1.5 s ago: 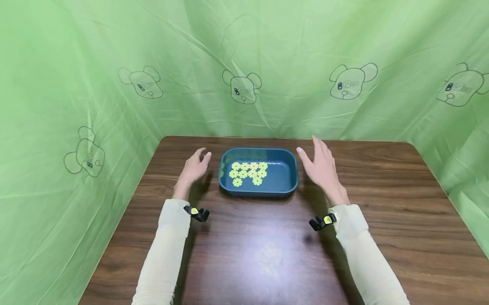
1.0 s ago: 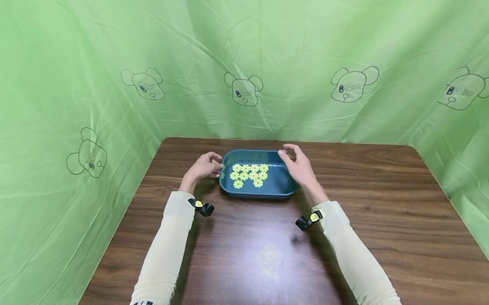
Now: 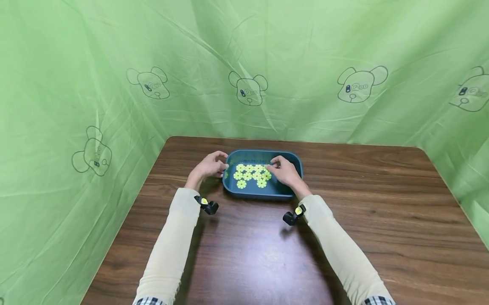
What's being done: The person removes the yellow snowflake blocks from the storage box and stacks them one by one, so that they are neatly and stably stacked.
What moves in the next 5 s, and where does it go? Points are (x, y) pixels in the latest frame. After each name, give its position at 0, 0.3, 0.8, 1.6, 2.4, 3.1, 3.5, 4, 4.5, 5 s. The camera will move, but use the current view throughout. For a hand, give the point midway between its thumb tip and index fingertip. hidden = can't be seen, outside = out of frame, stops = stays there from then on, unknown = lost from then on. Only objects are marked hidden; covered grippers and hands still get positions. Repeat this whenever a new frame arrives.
yellow snowflake block: (267, 176) (267, 176) (266, 177) (263, 167) (282, 153) (308, 155) (314, 164) (320, 174) (322, 176) (322, 178)
right hand: (268, 165) (268, 172) (268, 178) (266, 166) (286, 152) (313, 155) (319, 164) (325, 175) (328, 177) (331, 176)

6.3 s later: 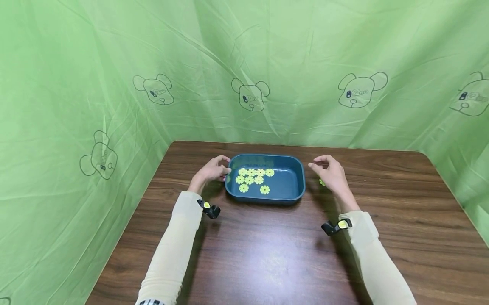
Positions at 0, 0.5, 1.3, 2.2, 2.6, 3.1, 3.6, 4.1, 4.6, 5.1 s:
yellow snowflake block: (270, 172) (270, 172) (270, 172) (269, 172) (271, 177) (269, 175) (273, 169) (283, 164) (298, 161) (307, 164)
right hand: (313, 162) (296, 159) (274, 167) (268, 172) (272, 178) (271, 174) (276, 168) (287, 161) (303, 159) (312, 162)

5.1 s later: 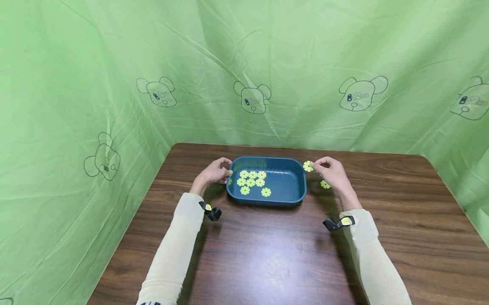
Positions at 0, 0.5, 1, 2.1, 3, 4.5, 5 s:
yellow snowflake block: (309, 166) (321, 173) (327, 180) (326, 184) stops
right hand: (314, 165) (327, 172) (333, 179) (333, 183) (329, 170) (283, 170) (270, 180)

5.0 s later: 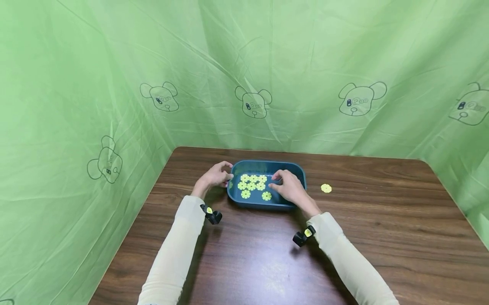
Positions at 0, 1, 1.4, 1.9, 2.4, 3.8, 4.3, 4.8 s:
yellow snowflake block: (267, 196) (267, 196) (267, 185) (276, 175) (290, 170) (327, 180) (327, 186) (326, 188)
right hand: (270, 183) (267, 195) (269, 185) (278, 174) (294, 169) (332, 179) (333, 186) (333, 187)

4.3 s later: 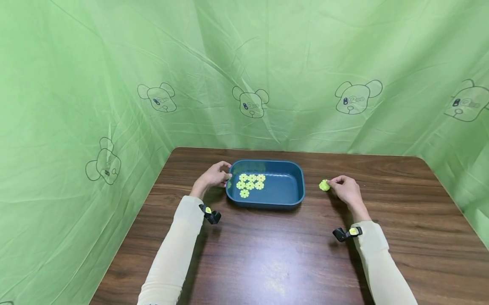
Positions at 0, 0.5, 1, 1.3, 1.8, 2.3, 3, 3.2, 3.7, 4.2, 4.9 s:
right hand: (331, 184) (331, 185) (333, 180) (330, 172) (316, 166) (298, 164) (276, 173) (272, 175) (264, 182) (260, 187) (261, 190)

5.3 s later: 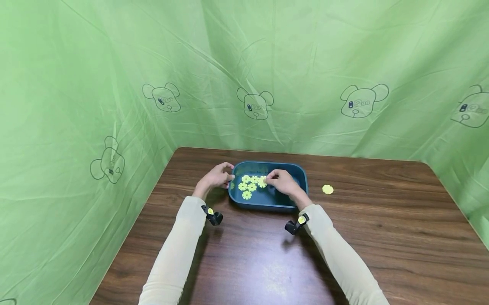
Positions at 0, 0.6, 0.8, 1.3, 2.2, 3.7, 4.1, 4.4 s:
yellow snowflake block: (263, 182) (270, 174) (274, 173) (287, 171) (317, 174) (327, 187) stops
right hand: (265, 181) (273, 173) (277, 172) (290, 170) (322, 173) (335, 187) (337, 180) (336, 175)

